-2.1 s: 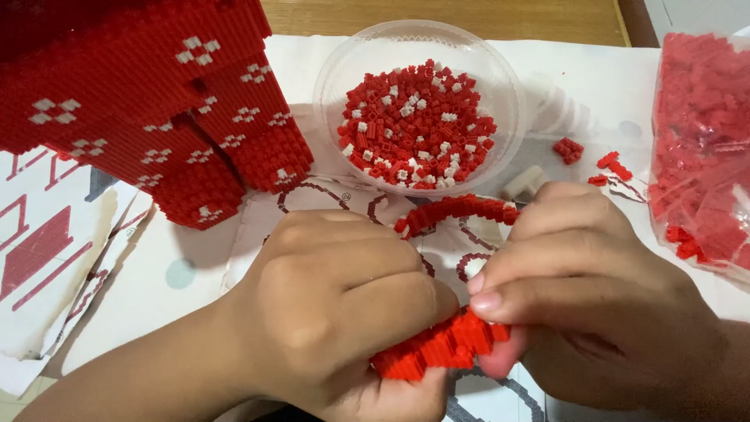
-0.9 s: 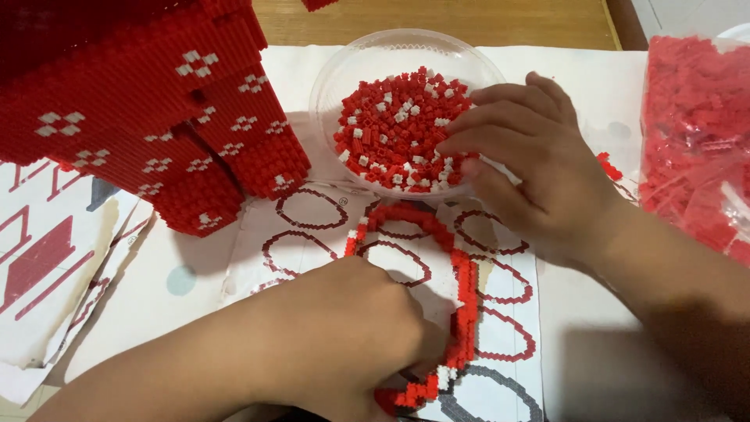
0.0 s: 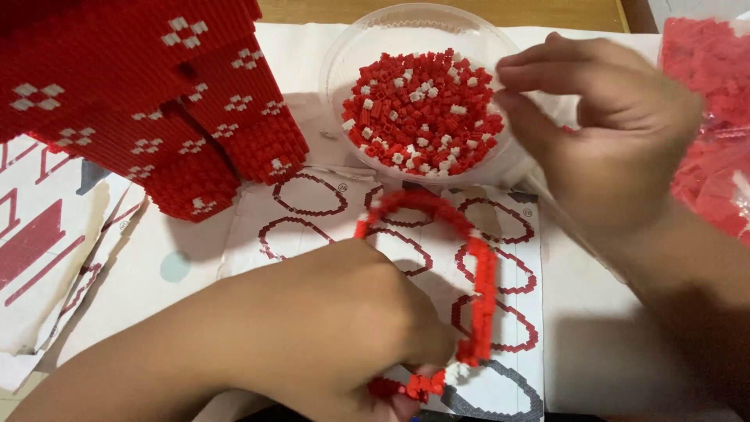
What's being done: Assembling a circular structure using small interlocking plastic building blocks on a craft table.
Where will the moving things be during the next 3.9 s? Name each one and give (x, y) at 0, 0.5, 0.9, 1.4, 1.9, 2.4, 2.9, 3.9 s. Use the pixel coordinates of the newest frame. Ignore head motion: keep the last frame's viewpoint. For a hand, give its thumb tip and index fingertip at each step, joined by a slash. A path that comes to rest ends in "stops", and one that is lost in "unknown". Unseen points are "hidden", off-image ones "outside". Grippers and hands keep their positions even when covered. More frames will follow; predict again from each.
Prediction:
red and white block ring: (422, 293) (452, 287) (435, 299) (411, 280) (381, 297) (371, 284) (370, 292) (367, 290)
left hand: (397, 406)/(392, 370) (460, 374)/(431, 293) (475, 399)/(440, 398) (425, 369)/(443, 345) (404, 377)/(410, 367) (393, 377)/(352, 351) (420, 348)/(349, 315) (422, 335)/(365, 310)
right hand: (497, 77)/(511, 76) (505, 245)/(492, 216) (485, 178)/(494, 160) (457, 162)/(466, 154) (455, 172)/(460, 166) (437, 300)/(428, 287) (451, 298)/(457, 304) (453, 305)/(501, 287)

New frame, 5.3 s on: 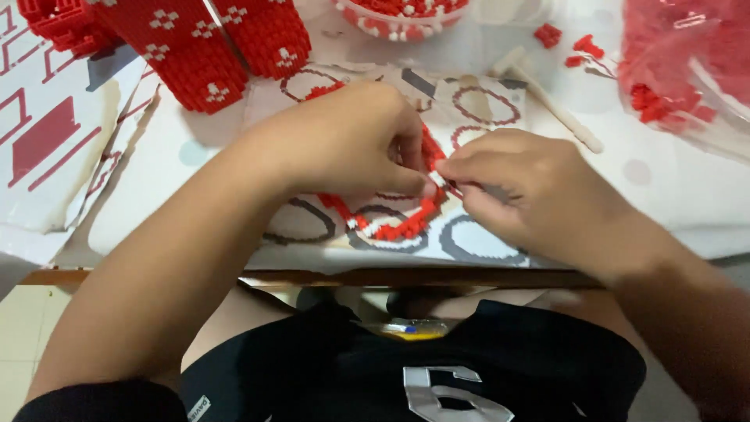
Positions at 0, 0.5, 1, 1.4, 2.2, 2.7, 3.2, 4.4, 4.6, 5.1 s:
left hand: (420, 189)/(402, 189) (430, 218)/(407, 226) (436, 217)/(401, 226) (428, 216)/(403, 223) (489, 309)/(481, 281) (481, 303)/(469, 310) (485, 312)/(464, 302) (390, 340)/(379, 334) (267, 295)/(245, 282) (200, 304)/(195, 298)
right hand: (466, 185)/(441, 172) (469, 180)/(440, 185) (495, 187)/(446, 163) (477, 187)/(445, 192) (742, 271)/outside (724, 262)/outside (726, 264)/outside outside outside (487, 352)/(463, 318)

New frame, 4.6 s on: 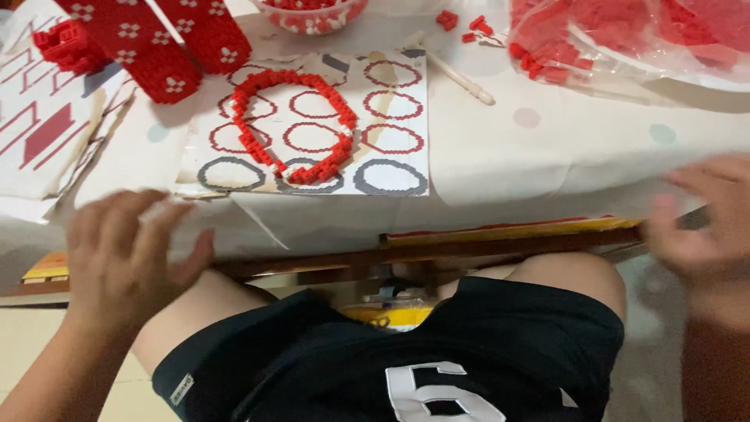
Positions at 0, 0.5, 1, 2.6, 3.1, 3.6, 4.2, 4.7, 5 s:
left hand: (212, 224)/(189, 207) (177, 267)/(175, 266) (97, 272)/(74, 257) (22, 249)/(34, 221) (71, 256)/(69, 238) (129, 276)/(129, 286) (161, 222)/(114, 190) (158, 224)/(112, 190) (148, 203)/(111, 163)
right hand: (663, 194)/(672, 177) (423, 285)/(403, 260) (386, 273)/(381, 232) unknown

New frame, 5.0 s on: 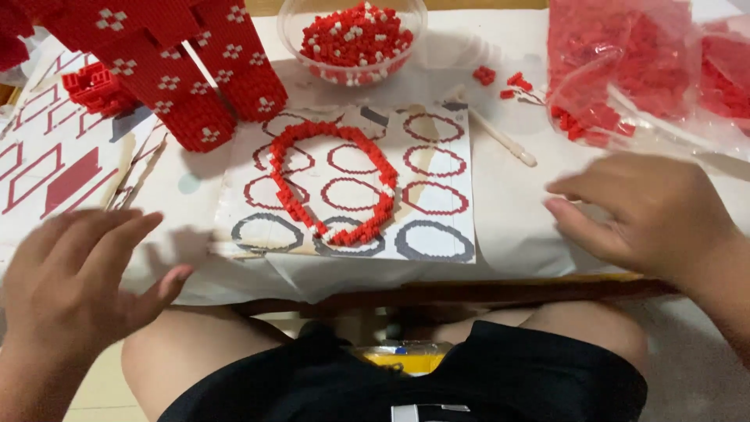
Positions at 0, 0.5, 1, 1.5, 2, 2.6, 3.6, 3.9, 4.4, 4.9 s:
red and white block ring: (333, 183) (333, 183) (336, 173) (340, 180) (345, 187) (351, 191) (348, 156) stops
clear plastic bowl of red and white blocks: (354, 35) (354, 35) (354, 35) (354, 35) (354, 35) (354, 35) (366, 40) (369, 42) stops
left hand: (193, 260)/(159, 220) (372, 127)/(347, 142) (361, 136)/(366, 139) (379, 210)/(354, 184) (359, 221)/(339, 196) (333, 233)/(326, 207) (349, 84)/(347, 82) (344, 90)/(353, 90) (342, 91)/(351, 91) (343, 98)/(360, 91)
right hand: (548, 204)/(555, 199) (396, 134)/(416, 147) (400, 153)/(385, 152) (422, 122)/(450, 132) (421, 119)/(448, 131) (446, 67)/(450, 81) (410, 94)/(391, 67) (414, 100)/(390, 80) (408, 95)/(394, 85) (419, 105)/(392, 88)

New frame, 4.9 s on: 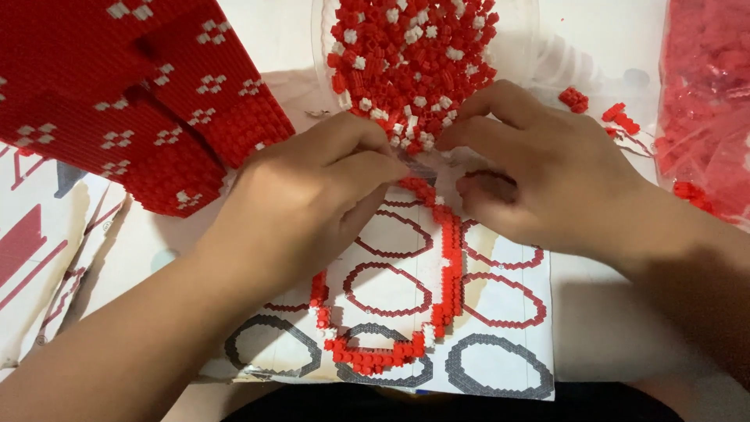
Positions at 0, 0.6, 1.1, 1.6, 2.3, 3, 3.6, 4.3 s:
red and white block ring: (386, 273) (386, 273) (386, 273) (384, 258) (382, 250) (383, 250) (383, 248) (402, 243)
clear plastic bowl of red and white blocks: (420, 63) (402, 60) (382, 49) stops
left hand: (377, 173)/(405, 169) (385, 155)/(399, 136) (424, 266)/(387, 241) (377, 367)/(369, 330) (379, 357)/(348, 320) (342, 360)/(338, 319) (344, 365)/(345, 329) (375, 345)/(359, 318)
right hand: (483, 170)/(445, 144) (467, 129)/(467, 120) (487, 115)/(500, 98) (474, 137)/(480, 120) (470, 144)/(479, 122) (495, 109)/(497, 97) (490, 58)/(497, 37) (493, 76)/(477, 52)

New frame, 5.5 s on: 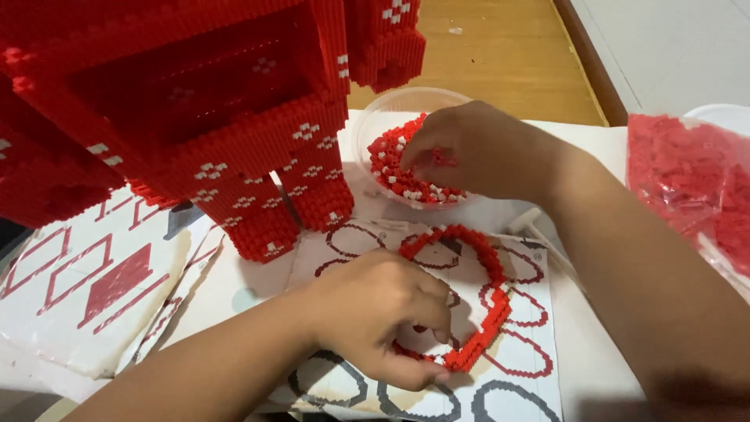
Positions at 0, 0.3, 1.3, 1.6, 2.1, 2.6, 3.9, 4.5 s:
clear plastic bowl of red and white blocks: (420, 149) (420, 149) (430, 152) (429, 152) (431, 152) (432, 150) (420, 165) (420, 165)
left hand: (445, 371)/(433, 345) (422, 241)/(422, 197) (397, 216)/(401, 222) (396, 218)/(404, 220) (396, 220)/(400, 225) (396, 221)/(401, 225) (417, 212)/(417, 208) (433, 385)/(424, 341)
right hand: (421, 171)/(407, 175) (442, 177)/(431, 188) (453, 130)/(443, 134) (463, 181)/(458, 194) (438, 158)/(441, 169) (442, 198)/(443, 202) (428, 210)/(438, 205) (463, 362)/(457, 360)

